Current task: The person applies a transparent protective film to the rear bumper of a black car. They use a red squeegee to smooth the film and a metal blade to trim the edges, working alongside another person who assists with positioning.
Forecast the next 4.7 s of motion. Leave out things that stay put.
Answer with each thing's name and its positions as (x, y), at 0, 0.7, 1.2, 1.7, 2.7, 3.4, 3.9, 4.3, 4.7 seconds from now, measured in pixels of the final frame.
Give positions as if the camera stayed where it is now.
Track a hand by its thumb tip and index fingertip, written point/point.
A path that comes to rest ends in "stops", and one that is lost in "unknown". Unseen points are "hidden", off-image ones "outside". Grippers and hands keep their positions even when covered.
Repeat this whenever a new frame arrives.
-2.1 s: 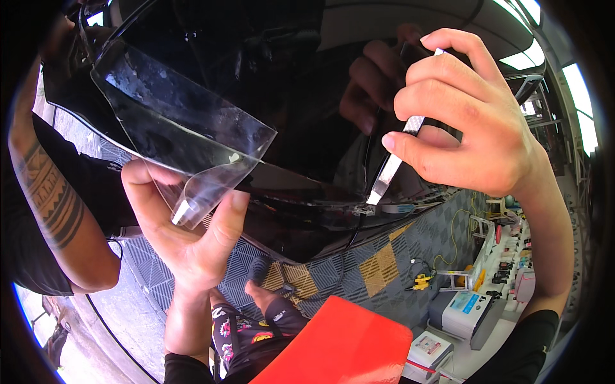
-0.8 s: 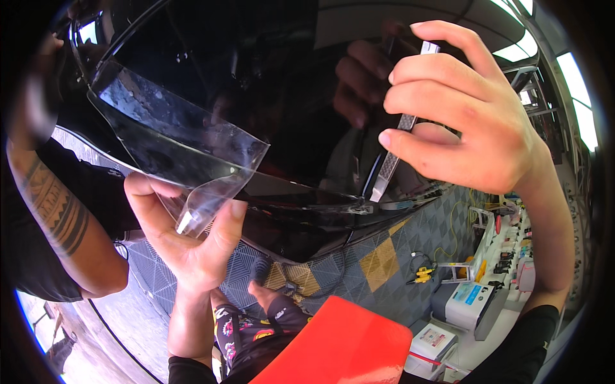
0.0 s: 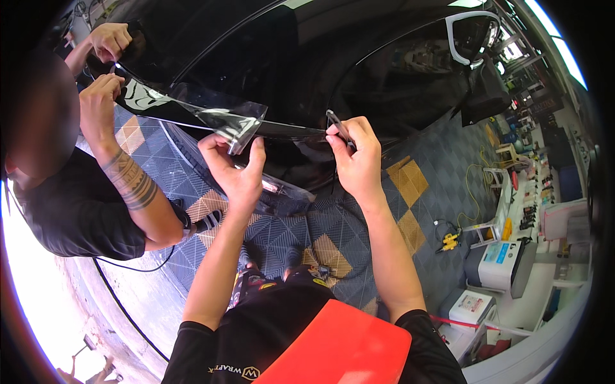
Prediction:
slim metal utility knife: (340, 130) (365, 119) (359, 133) (305, 162) (331, 222) (339, 199) (332, 143) (315, 132) (313, 131)
transparent protective film: (226, 117) (245, 110) (246, 110) (244, 109) (235, 109) (265, 127) (289, 142) (284, 143) (284, 138)
left hand: (260, 141)/(226, 137) (282, 134)/(249, 129) (283, 133)/(251, 126) (276, 131)/(246, 126) (281, 139)/(256, 136) (270, 141)/(256, 142) (291, 153)/(279, 140) (296, 157)/(283, 142) (294, 151)/(283, 140)
right hand: (330, 134)/(332, 129) (349, 127)/(354, 127) (345, 134)/(348, 129) (297, 161)/(302, 160) (322, 232)/(322, 220) (337, 220)/(335, 195) (344, 149)/(335, 136) (334, 145)/(319, 133) (331, 140)/(317, 130)

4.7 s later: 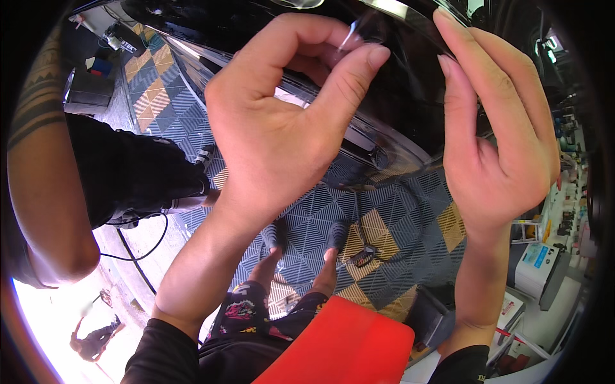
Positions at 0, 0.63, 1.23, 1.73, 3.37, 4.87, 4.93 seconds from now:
slim metal utility knife: (421, 23) (404, 19) (427, 30) (444, 42) (430, 242) (424, 186) (426, 182)
transparent protective film: (356, 31) (346, 21) (348, 21) (336, 14) outside outside outside
left hand: (375, 64)/(351, 41) (362, 56)/(343, 40) (357, 53)/(336, 43) (333, 55)/(314, 47) (491, 93)/(402, 13) (282, 5)/outside (287, 4)/outside
right hand: (455, 53)/(439, 17) (440, 54)/(423, 17) (452, 61)/(440, 25) (463, 71)/(454, 36) (421, 251)/(422, 226) (426, 217)/(415, 194) (430, 211)/(419, 185)

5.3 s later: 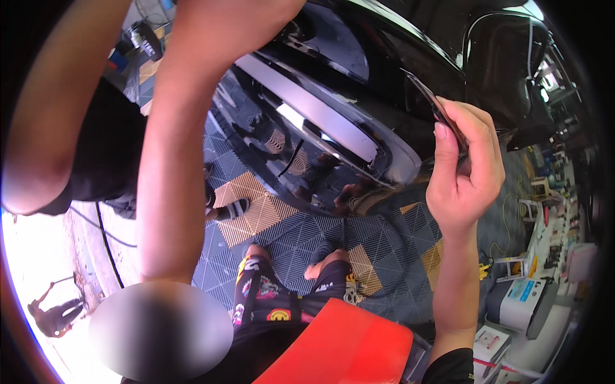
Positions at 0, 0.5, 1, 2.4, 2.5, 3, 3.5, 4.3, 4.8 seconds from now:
slim metal utility knife: (435, 106) (456, 95) (451, 94) (392, 43) (392, 43) (395, 42) (405, 47) (417, 59) (419, 59)
left hand: outside (370, 31)/outside (322, 11)/outside (347, 74)/outside (345, 73)/outside (344, 76)/outside (341, 78)/outside (338, 75)/outside (345, 81)/outside
right hand: (440, 118)/(442, 101) (450, 107)/(440, 120) (450, 116)/(442, 97) (415, 70)/(402, 38) (415, 69)/(402, 37) (418, 68)/(403, 36) (425, 74)/(413, 43) (432, 86)/(424, 56) (433, 85)/(426, 55)

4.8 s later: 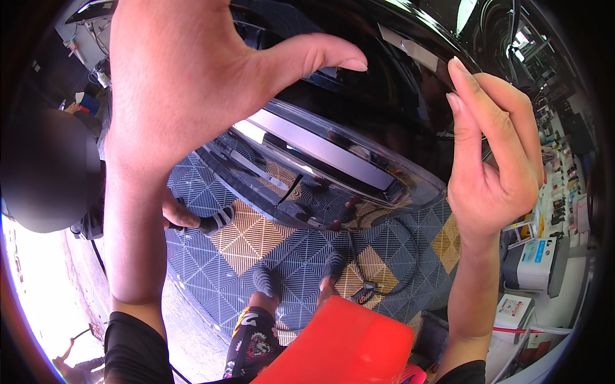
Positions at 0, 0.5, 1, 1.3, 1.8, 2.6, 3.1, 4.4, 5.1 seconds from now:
slim metal utility knife: (439, 64) (447, 68) (458, 74) (475, 76) (431, 183) (431, 245) (110, 202) (114, 194) (214, 243)
red squeegee: (343, 348) (343, 348) (343, 348) (343, 348) (343, 348) (343, 348) hidden (427, 130) (458, 148)
left hand: (357, 105)/outside (361, 105)/outside (325, 93)/outside (326, 92)/outside (335, 88)/outside (375, 213)/(343, 115) (110, 183)/(174, 190) (122, 195)/(155, 218) (228, 255)/(244, 269)
right hand: (455, 94)/(452, 62) (462, 94)/(461, 63) (472, 98)/(471, 65) (484, 102)/(483, 69) (421, 188)/(433, 166) (429, 274)/(423, 245) unknown

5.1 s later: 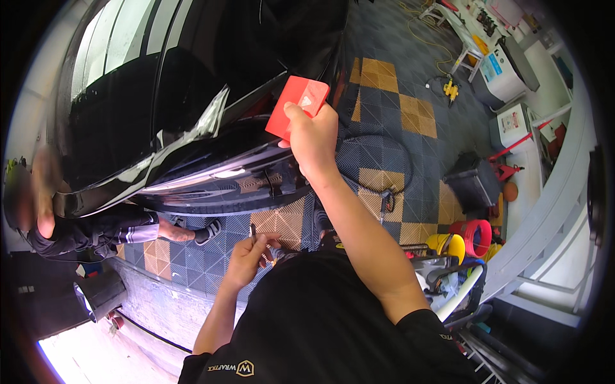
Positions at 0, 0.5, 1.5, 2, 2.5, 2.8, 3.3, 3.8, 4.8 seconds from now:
slim metal utility knife: (254, 236) (269, 232) hidden hidden (290, 207) (262, 217) (130, 239) (89, 236) (179, 150)
red squeegee: (298, 108) (298, 101) (314, 94) (308, 96) (278, 111) (290, 151) (213, 237) (167, 265) (167, 265)
left hand: (263, 234)/(278, 236) (276, 227)/(288, 229) (273, 201)/(283, 206) (280, 214)/(287, 216) (294, 202)/(301, 211) (272, 205)/(285, 208) (115, 247)/(178, 219) (75, 255)/(123, 228) (134, 228)/(139, 187)
right hand: (285, 102)/(283, 104) (294, 110)/(295, 91) (332, 106)/(314, 87) (312, 115)/(298, 93) (291, 114)/(273, 97) (310, 154)/(277, 125) (229, 212)/(193, 198) (234, 72)/(220, 68) (191, 157)/(179, 150)

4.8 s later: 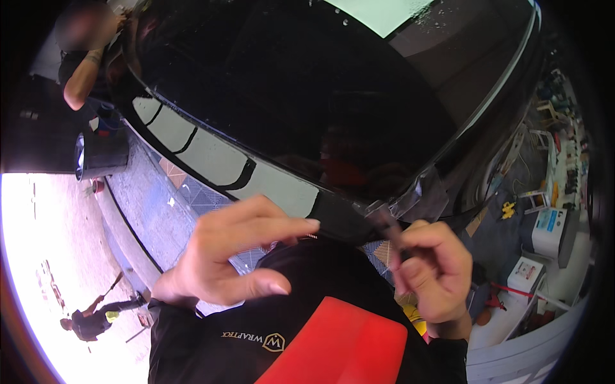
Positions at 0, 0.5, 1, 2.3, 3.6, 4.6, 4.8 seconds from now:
slim metal utility knife: (392, 232) (226, 76) hidden (318, 62) (102, 180) (105, 188) (107, 192)
red squeegee: (340, 348) (266, 350) (373, 266) (358, 239) (297, 237) (261, 229) (276, 205)
transparent protective film: (420, 197) (420, 197) (421, 211) (421, 198) hidden hidden hidden
left hand: (297, 297)/(310, 225) (262, 122)/(243, 116) (363, 173)/(396, 154) (259, 119)/(303, 48) (111, 222)/(117, 179) (112, 220)/(123, 191) (113, 220)/(125, 192)
right hand: (405, 261)/(395, 237) (269, 351)/(262, 330) (385, 274)/(387, 240) (374, 252)/(374, 213) (303, 232)/(297, 187) (266, 203)/(256, 159) (261, 194)/(253, 153)

